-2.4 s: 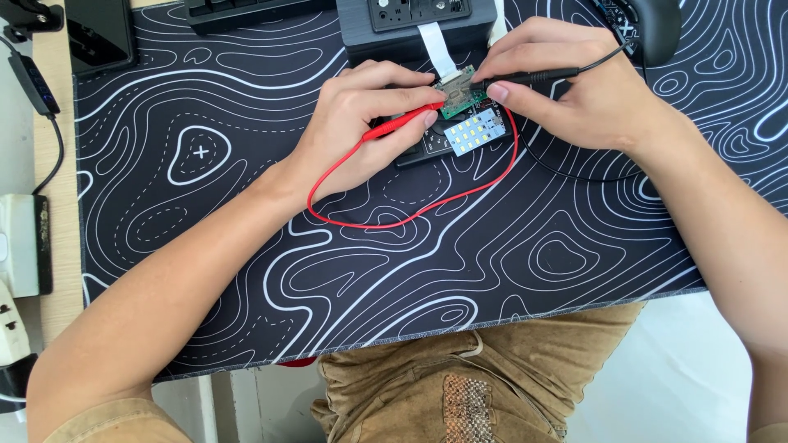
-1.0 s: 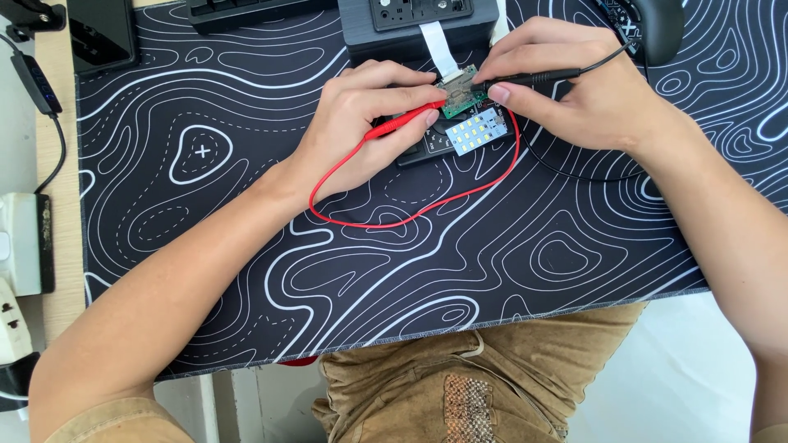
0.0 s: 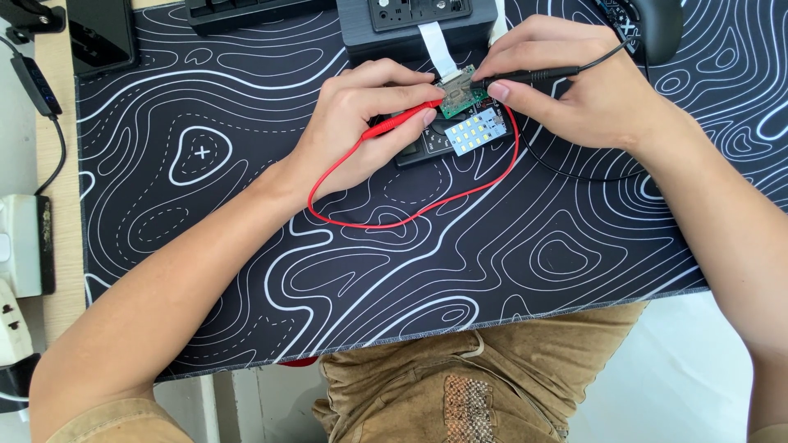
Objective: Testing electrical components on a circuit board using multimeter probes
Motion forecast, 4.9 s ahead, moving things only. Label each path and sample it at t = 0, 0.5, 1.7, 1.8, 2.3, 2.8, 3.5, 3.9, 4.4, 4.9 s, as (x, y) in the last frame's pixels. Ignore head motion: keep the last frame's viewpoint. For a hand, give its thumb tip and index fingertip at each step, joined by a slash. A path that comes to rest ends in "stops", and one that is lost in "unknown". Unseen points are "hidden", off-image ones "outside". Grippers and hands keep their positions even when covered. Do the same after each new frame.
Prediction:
right hand: (493, 85)/(480, 74) (492, 86)/(479, 75) (493, 87)/(479, 74) (493, 86)/(479, 75) (494, 85)/(481, 74) (490, 88)/(477, 74) (492, 87)/(479, 76) (497, 70)/(480, 76) (492, 82)/(487, 73) (490, 67)/(493, 66)

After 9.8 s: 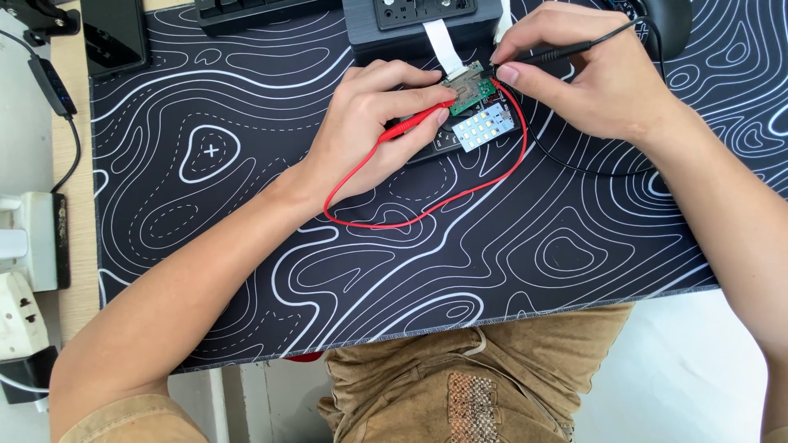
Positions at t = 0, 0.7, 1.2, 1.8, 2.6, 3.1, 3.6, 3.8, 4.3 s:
black multimeter probe: (544, 57) (543, 57) (542, 58) (543, 56) (533, 67) stops
right hand: (499, 66)/(496, 61) (498, 67)/(498, 60) (498, 68)/(498, 62) (498, 66)/(498, 61) (489, 77)/(491, 72) stops

